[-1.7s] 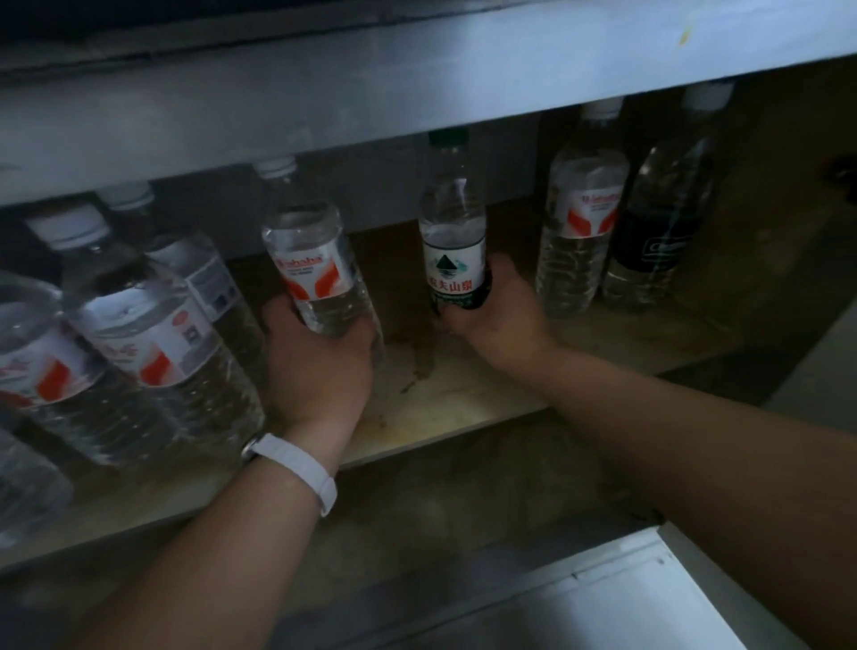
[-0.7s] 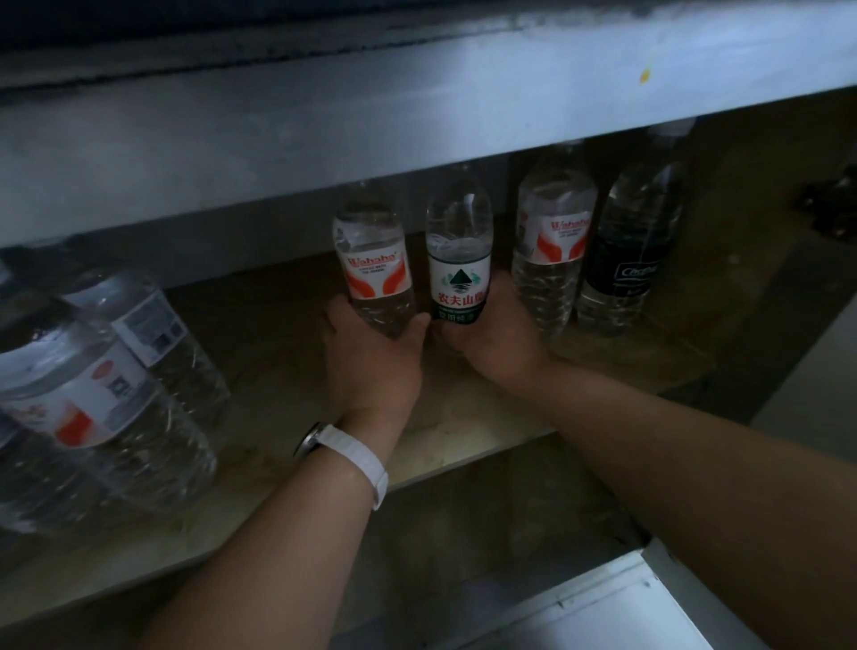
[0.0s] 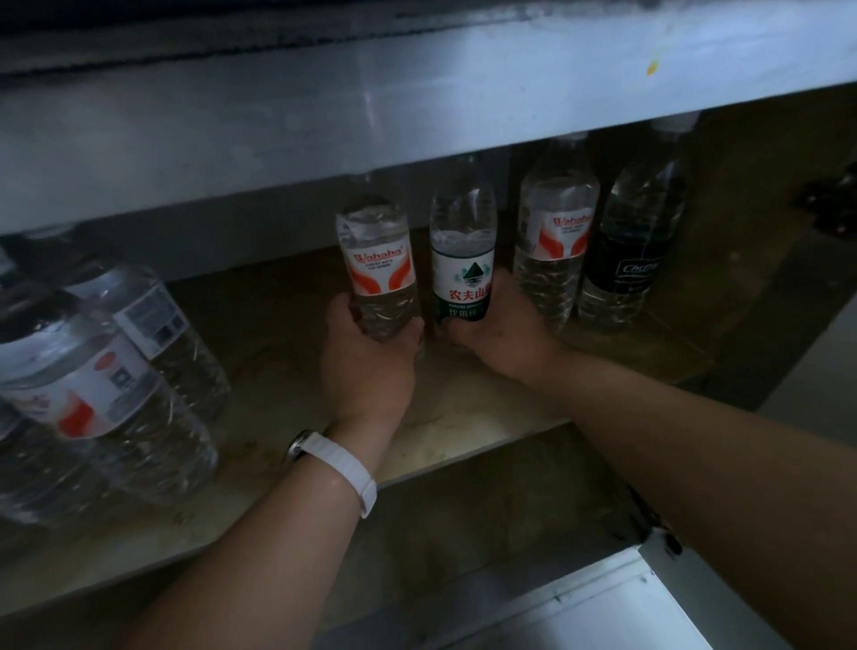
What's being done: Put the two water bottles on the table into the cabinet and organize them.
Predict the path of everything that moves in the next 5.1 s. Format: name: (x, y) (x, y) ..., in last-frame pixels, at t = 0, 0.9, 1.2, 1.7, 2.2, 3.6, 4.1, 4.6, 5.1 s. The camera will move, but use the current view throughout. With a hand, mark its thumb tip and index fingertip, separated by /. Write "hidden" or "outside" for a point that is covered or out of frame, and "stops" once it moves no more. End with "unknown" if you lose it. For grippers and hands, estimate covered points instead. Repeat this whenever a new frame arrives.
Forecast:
red-label water bottle: (94, 390) (89, 386) (100, 380) (65, 408) (151, 344) (170, 308) stops
red-label water bottle: (142, 319) (142, 319) (142, 319) (122, 310) (252, 301) (281, 288) stops
red-label water bottle: (29, 469) (29, 469) (29, 469) (29, 469) (29, 469) (29, 469) (29, 469) outside outside
left hand: (418, 320)/(367, 287) (170, 463)/(72, 445) (159, 433)/(49, 386) (132, 458)/(29, 424) (196, 388)/(120, 355) (232, 353)/(145, 325) (17, 536)/outside outside outside
right hand: (440, 329)/(467, 279) (301, 390)/(312, 334) (180, 387)/(216, 323) (88, 386)/(159, 326) (230, 367)/(249, 307) (259, 366)/(276, 321) (206, 432)/(229, 366) outside/(1, 426) outside/(76, 385)

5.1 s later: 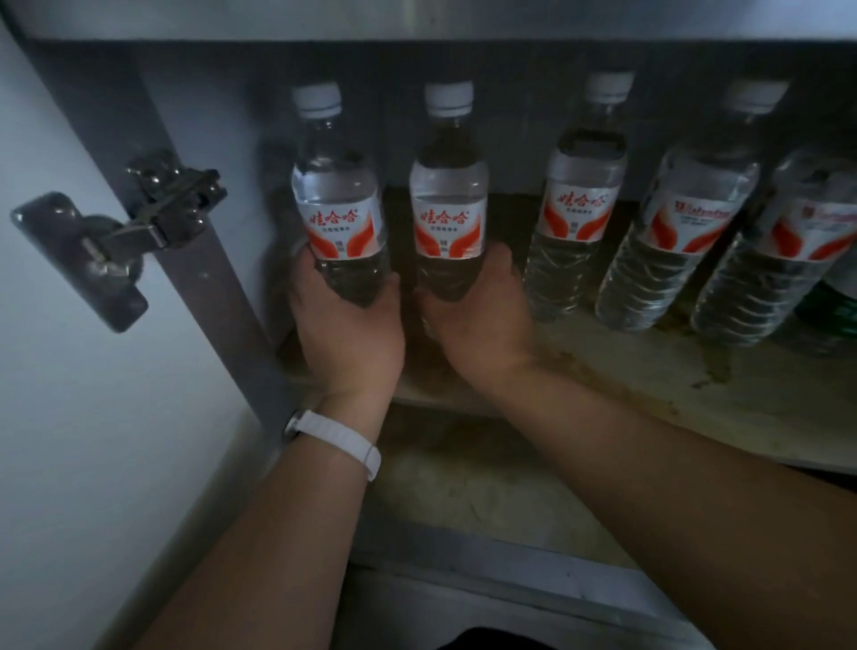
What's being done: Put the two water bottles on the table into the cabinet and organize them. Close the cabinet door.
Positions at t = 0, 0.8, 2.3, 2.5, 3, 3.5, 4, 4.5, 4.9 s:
red-label water bottle: (449, 218) (471, 193) hidden hidden hidden hidden hidden hidden hidden
red-label water bottle: (341, 218) (375, 192) hidden hidden hidden hidden hidden hidden hidden
pale green cabinet door: (100, 415) (100, 415) (100, 415) (100, 415) (100, 415) (100, 415) outside outside outside
left hand: (389, 266)/(327, 236) (411, 244)/(365, 206) outside/(817, 467) unknown
right hand: (412, 287)/(468, 248) (440, 264)/(489, 227) outside unknown

